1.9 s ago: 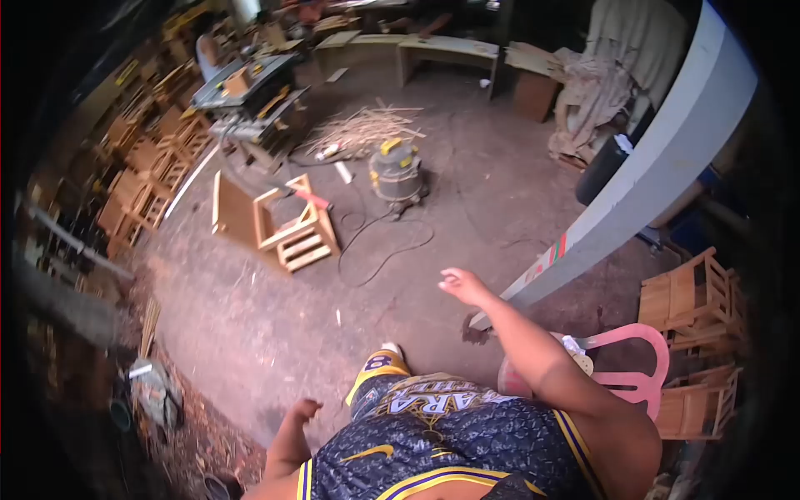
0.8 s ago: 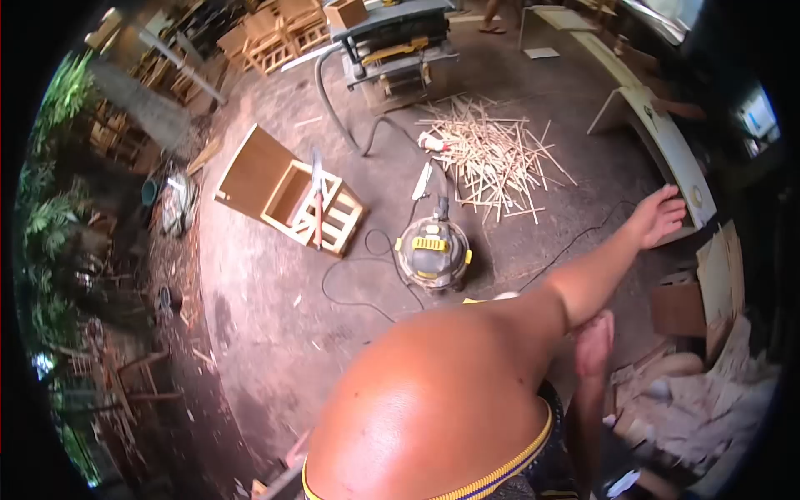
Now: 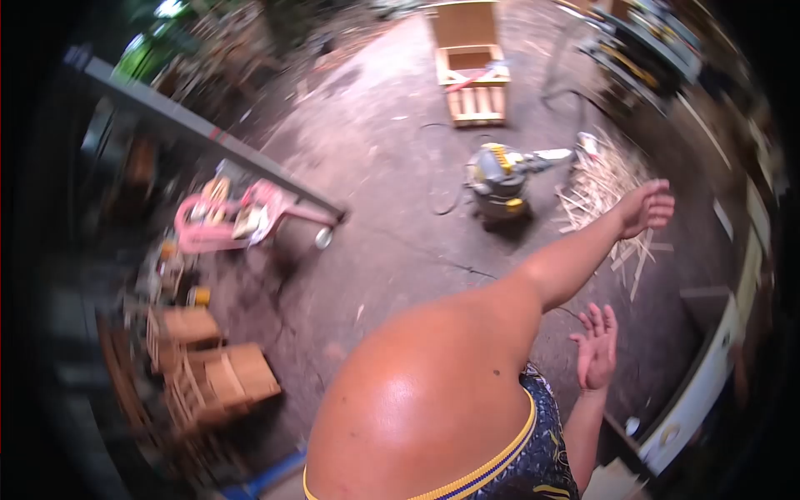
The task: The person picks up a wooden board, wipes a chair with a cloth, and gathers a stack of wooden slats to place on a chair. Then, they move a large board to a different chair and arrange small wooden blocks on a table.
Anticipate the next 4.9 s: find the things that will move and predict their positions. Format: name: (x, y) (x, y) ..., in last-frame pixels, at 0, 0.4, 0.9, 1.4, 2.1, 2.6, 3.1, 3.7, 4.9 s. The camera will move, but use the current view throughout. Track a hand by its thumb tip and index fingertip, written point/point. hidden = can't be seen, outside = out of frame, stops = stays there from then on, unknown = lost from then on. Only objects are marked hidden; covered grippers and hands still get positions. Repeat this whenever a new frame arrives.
pale plywood board: (609, 484) (609, 484) (609, 484) (609, 484) (609, 484) (582, 491) (589, 499) outside (588, 498)
left hand: (656, 186)/(665, 191) (409, 297)/(411, 292) (473, 292)/(471, 290) (601, 447)/(606, 437) (635, 451)/(637, 443) (609, 478)/(615, 466) (613, 487)/(618, 474) outside/(597, 498) (598, 492)/(606, 475)
right hand: (607, 341)/(605, 308) (556, 394)/(560, 388) (525, 458)/(524, 459) (533, 491)/(531, 487) outside outside/(538, 499) outside outside outside

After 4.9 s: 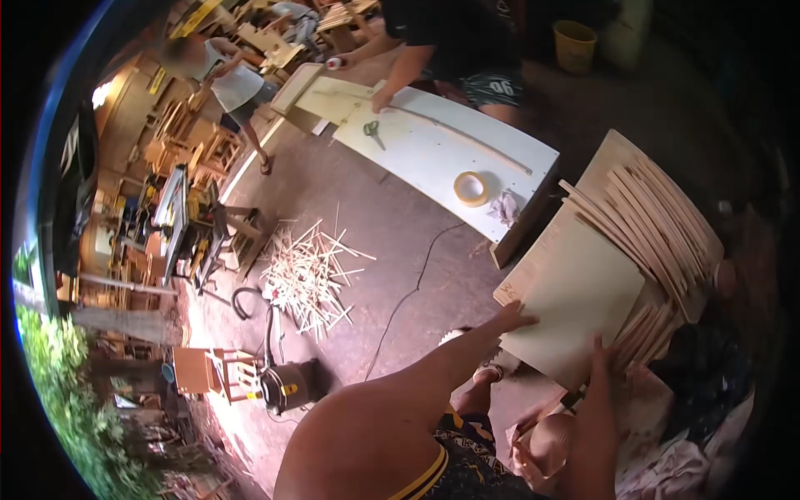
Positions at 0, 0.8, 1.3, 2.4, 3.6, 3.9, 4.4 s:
pale plywood board: (578, 302) (536, 321) (388, 305) (409, 385) (586, 480) (614, 479) (618, 472)
pale plywood board: hidden hidden hidden (522, 347) (608, 377) (629, 389) hidden
left hand: (536, 322)/(520, 302) (458, 362)/(470, 334) (342, 316)/(351, 305) (356, 342)/(382, 333) (585, 448)/(587, 423) (610, 468)/(609, 451) (609, 461)/(608, 448)
right hand: (594, 334)/(614, 344) (568, 375)/(573, 368) (486, 367)/(483, 361) (428, 419)/(480, 409) (619, 496)/(625, 491) (643, 487)/(643, 484) (641, 489)/(652, 493)

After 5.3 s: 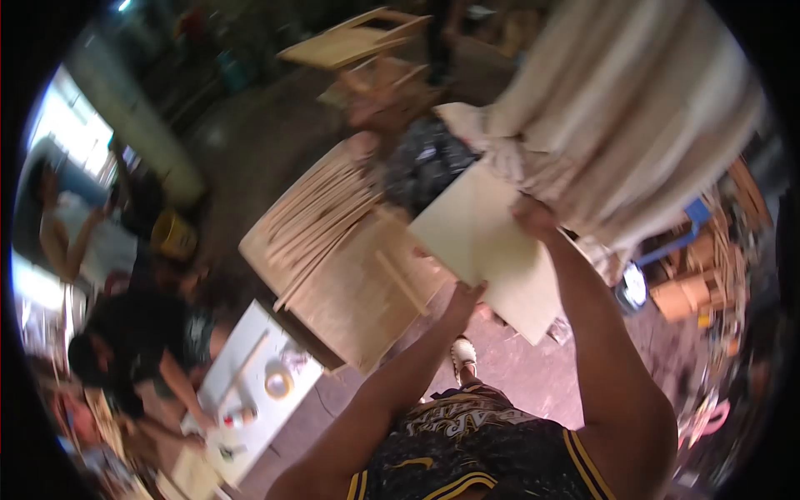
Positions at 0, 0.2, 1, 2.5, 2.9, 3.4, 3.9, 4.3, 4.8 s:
pale plywood board: (490, 245) (510, 249) (544, 286) (530, 315) stops
left hand: (483, 287)/(478, 279) (477, 297)/(474, 289) (485, 279)/(478, 280) (486, 442)/(488, 426) (507, 451)/(509, 440) (533, 451)/(536, 444) (527, 487)/(529, 482) outside outside
right hand: (513, 212)/(524, 194) (515, 215)/(530, 207) (542, 327)/(551, 311) outside outside outside outside outside outside

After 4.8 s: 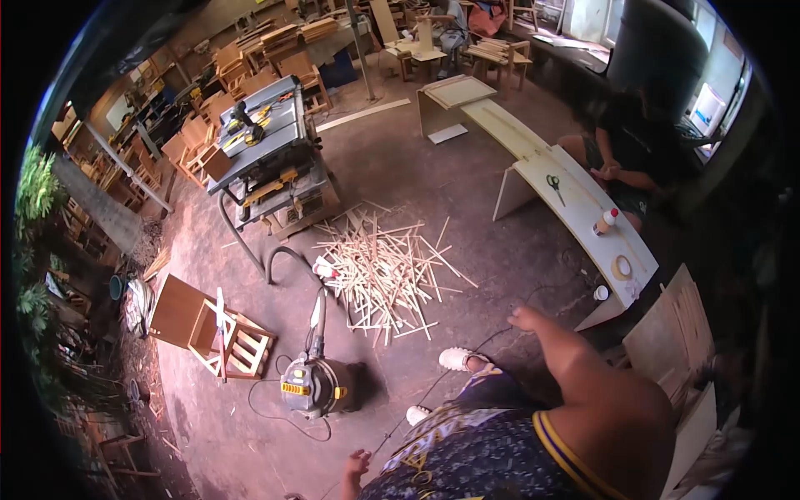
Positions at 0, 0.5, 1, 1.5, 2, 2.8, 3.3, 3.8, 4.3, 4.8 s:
left hand: (368, 452)/(362, 449) (381, 401)/(376, 394) (422, 451)/(415, 455) (409, 489)/(406, 478) (391, 441)/(386, 440) (391, 434)/(383, 437) (389, 425)/(385, 426) (485, 389)/(477, 388) (485, 389)/(478, 391) (537, 317)/(532, 315)
right hand: (507, 321)/(514, 318) (565, 403)/(568, 405) (576, 408)/(578, 412) (575, 403)/(577, 400) (571, 420)/(574, 420) (556, 427)/(561, 424) (559, 426)/(565, 422) (582, 417)/(582, 416) (613, 381)/(613, 382) (571, 449)/(566, 456)

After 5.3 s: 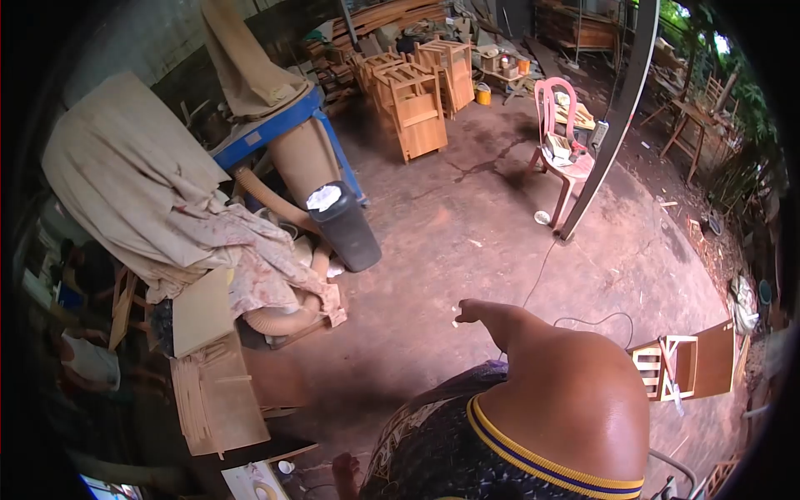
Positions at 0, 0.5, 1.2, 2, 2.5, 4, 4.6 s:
cardboard box of sanding discs: (559, 147) (559, 147) (559, 147) (559, 147) (559, 147) (559, 147) (586, 121)
red cordless drill: (578, 150) (578, 150) (578, 150) (578, 150) (578, 150) (579, 144) (599, 120)
left hand: (348, 456)/(350, 456) (442, 460)/(440, 460) (438, 447)/(438, 450) (390, 425)/(395, 424) (415, 249)/(415, 253) (556, 143)/(550, 143) (580, 113)/(579, 112)
right hand: (454, 321)/(460, 308) (521, 249)/(526, 221) (518, 188)/(528, 161) (545, 292)/(553, 273) (545, 215)/(552, 213) (574, 147)/(576, 151) (595, 122)/(595, 126)

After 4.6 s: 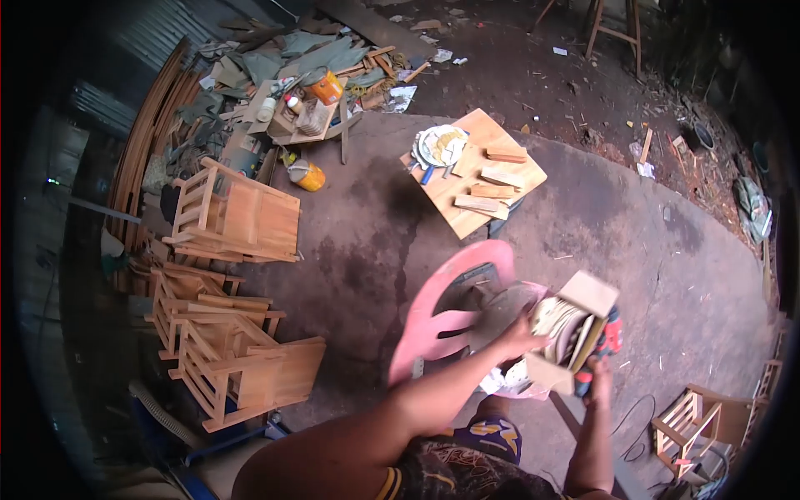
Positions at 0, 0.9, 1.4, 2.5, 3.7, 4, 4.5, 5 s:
pink plastic chair: (472, 322) (472, 322) (472, 322) (477, 335) (448, 398) (396, 474) outside outside
cardboard box of sanding discs: (566, 332) (451, 155) (461, 173) (509, 247) hidden hidden hidden hidden
red cordless drill: (605, 344) (504, 143) (500, 163) (535, 246) hidden hidden hidden hidden
white cloth with worn sanding discs: (506, 379) (506, 379) (506, 379) (495, 368) (362, 495) outside (228, 496) outside
left hand: (548, 339)/(538, 302) (435, 149)/(438, 146) (443, 161)/(441, 156) (456, 254)/(473, 241) (417, 394)/(411, 395) outside outside unknown
right hand: (594, 358)/(594, 348) (485, 146)/(491, 154) (480, 175)/(498, 185) (490, 378)/(498, 372) (352, 492)/(358, 490) outside outside outside

